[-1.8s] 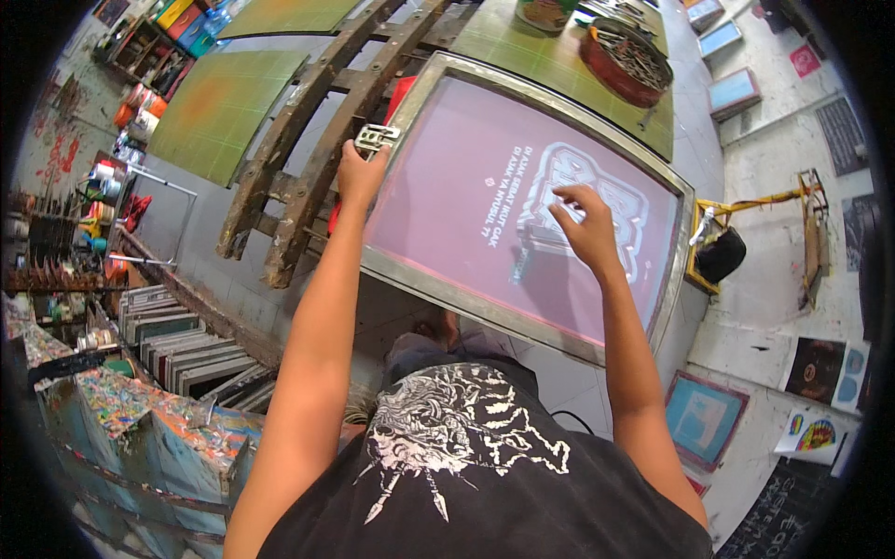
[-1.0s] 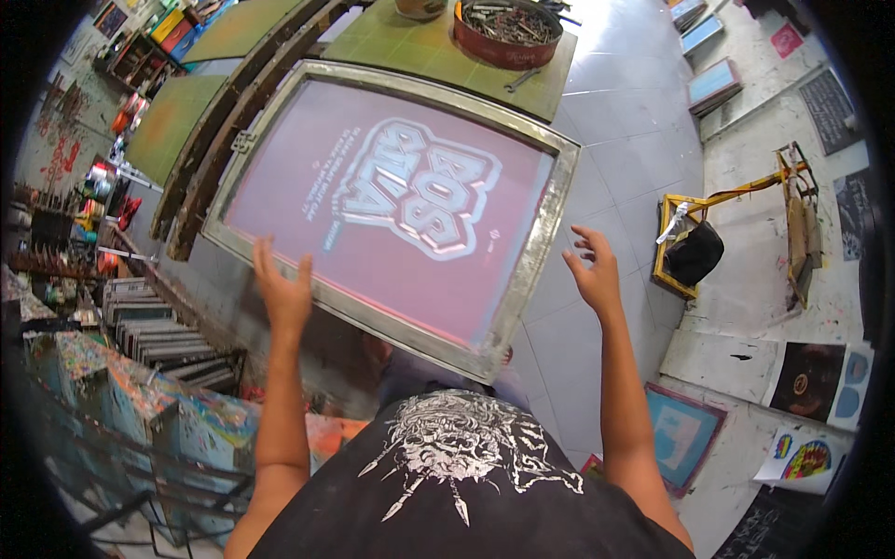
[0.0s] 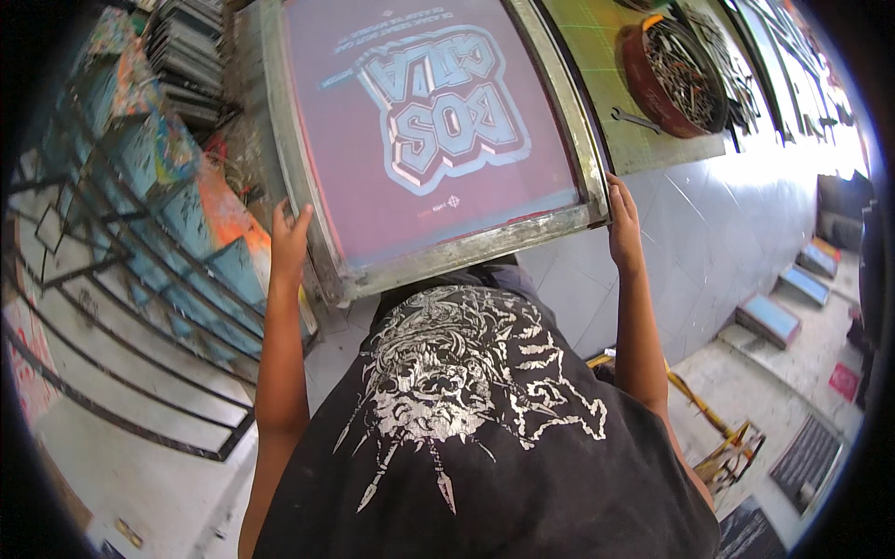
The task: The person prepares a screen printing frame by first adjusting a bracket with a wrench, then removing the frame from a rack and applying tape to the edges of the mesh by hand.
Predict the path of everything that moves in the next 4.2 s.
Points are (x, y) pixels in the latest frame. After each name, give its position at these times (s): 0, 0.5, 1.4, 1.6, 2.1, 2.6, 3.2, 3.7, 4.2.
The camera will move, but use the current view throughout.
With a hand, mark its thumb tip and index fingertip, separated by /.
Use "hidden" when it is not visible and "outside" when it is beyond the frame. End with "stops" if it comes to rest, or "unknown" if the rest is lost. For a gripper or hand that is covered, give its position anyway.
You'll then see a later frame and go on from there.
screen printing frame with pink mesh: (427, 123) (422, 102) (413, 75) (410, 70) (409, 69) (399, 62) stops
left hand: (308, 205)/(291, 197) (286, 186)/(247, 175) outside outside outside stops
right hand: (615, 186)/(601, 174) (602, 171)/(598, 158) (598, 186)/(596, 173) (596, 185)/(593, 179) (596, 195)/(602, 189) (506, 39)/(513, 26) outside outside outside

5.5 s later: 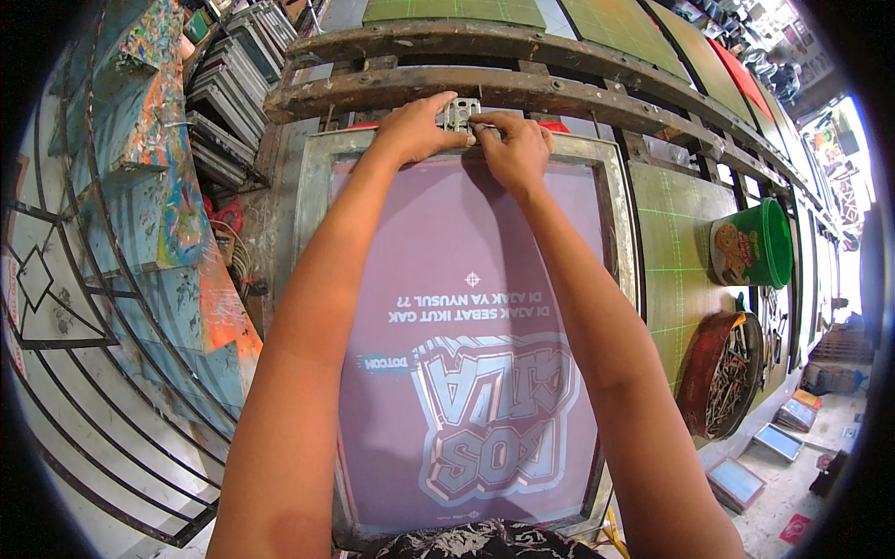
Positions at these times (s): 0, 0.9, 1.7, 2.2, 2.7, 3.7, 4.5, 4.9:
right hand: (473, 127)/(482, 119) (475, 126)/(479, 119) (474, 130)/(478, 124) (465, 128)/(459, 115) (460, 129)/(459, 122) (454, 123)/(451, 119) (450, 125)/(460, 122) (445, 128)/(463, 126)

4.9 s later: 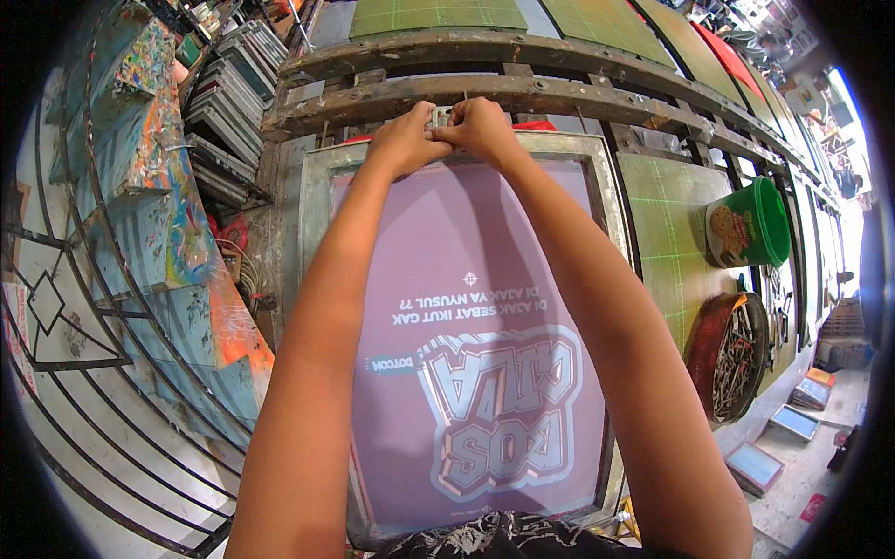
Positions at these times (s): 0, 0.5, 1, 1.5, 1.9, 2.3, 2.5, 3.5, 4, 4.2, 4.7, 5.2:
small metal wrench: hidden hidden hidden hidden (694, 433) (670, 421) (668, 422) (682, 323) (593, 152) (552, 131) (505, 127) (498, 124)
left hand: (446, 149)/(429, 108) (447, 148)/(430, 109) (461, 149)/(432, 110) (456, 146)/(445, 112) (440, 128)/(424, 98) (428, 126)/(412, 96) (426, 125)/(411, 96) (439, 140)/(420, 102) (461, 148)/(431, 107) stops
right hand: (439, 135)/(456, 132) (439, 133)/(460, 132) (477, 133)/(477, 123) (452, 134)/(456, 127) (551, 384)/(557, 353) (674, 433)/(682, 414) (671, 433)/(677, 420) (679, 308)/(667, 307) (599, 145)/(595, 138) (565, 118)/(567, 113) (525, 109)/(528, 112) (511, 117)/(522, 117)

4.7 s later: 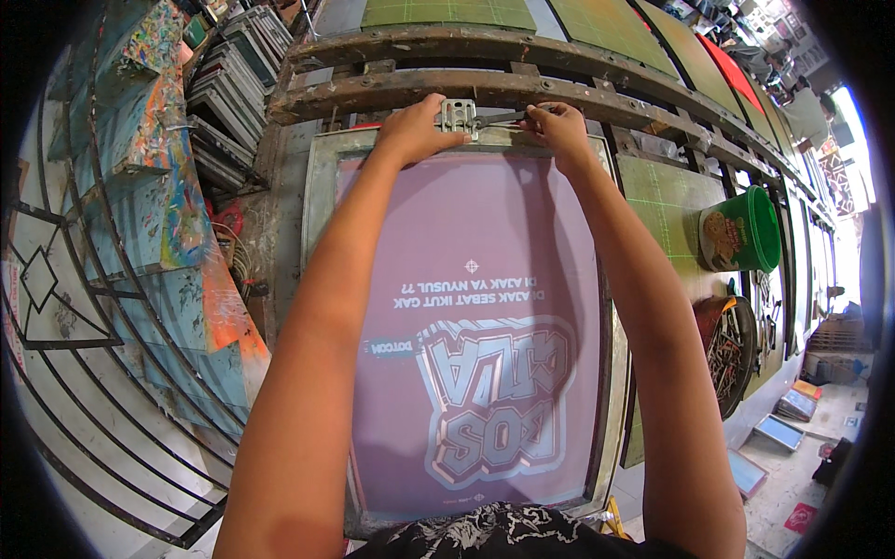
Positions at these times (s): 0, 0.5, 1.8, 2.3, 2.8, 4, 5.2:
small metal wrench: (509, 123) (502, 120) (507, 131) (484, 118) (476, 114) (486, 118) (468, 140)
left hand: (466, 140)/(439, 103) (467, 140)/(440, 101) (435, 111)/(436, 100) stops
right hand: (529, 107)/(531, 110) (514, 114)/(524, 115) (523, 143)/(527, 132) (504, 123)/(500, 114) (492, 113)/(484, 106) (503, 120)/(494, 109) (481, 163)/(485, 160)

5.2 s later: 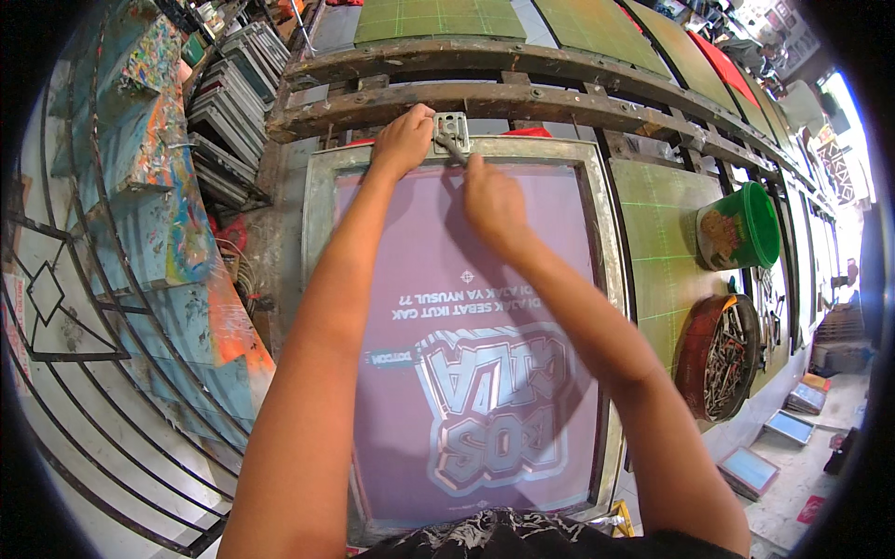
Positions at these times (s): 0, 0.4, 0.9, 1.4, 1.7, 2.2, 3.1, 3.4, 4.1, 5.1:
small metal wrench: (457, 152) (486, 134) (474, 134) (472, 140) (463, 153) (492, 135) (492, 136) (491, 145) stops
left hand: (424, 120)/(429, 114) (425, 121)/(429, 114) (426, 119)/(427, 116) (426, 120)/(428, 115) (426, 121)/(428, 114) (426, 122)/(427, 115) (430, 123)/(427, 116) stops
right hand: (474, 174)/(477, 170) (505, 143)/(501, 131) (497, 135)/(486, 126) (497, 152)/(490, 137) (483, 177)/(484, 167) (518, 138)/(512, 129) (508, 135)/(508, 126) (514, 164)/(516, 150) (508, 181)/(512, 159) (514, 169)/(509, 154)

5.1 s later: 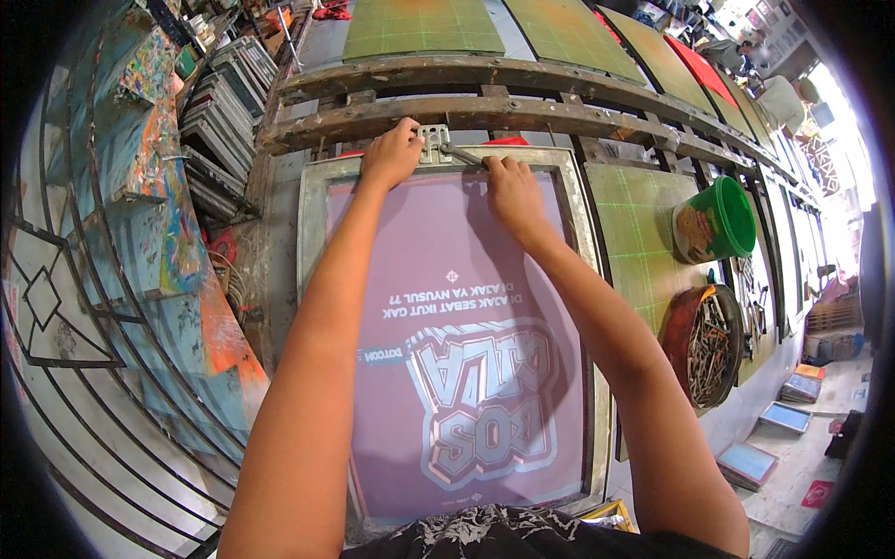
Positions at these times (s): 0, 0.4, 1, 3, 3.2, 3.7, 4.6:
screen printing frame with pink mesh: (456, 327) (456, 327) (456, 327) (456, 363) (460, 363) (465, 367) (463, 372)
left hand: (421, 138)/(413, 127) (416, 138)/(414, 128) (419, 138)/(415, 128) (328, 476)/(318, 461) (336, 485)/(332, 474) (334, 486)/(325, 471) (339, 486)/(334, 470)
right hand: (495, 177)/(490, 162) (495, 156)/(489, 145) (474, 176)/(473, 167) (597, 461)/(598, 446) (595, 455)/(599, 440) (600, 460)/(601, 446) (600, 451)/(589, 452)

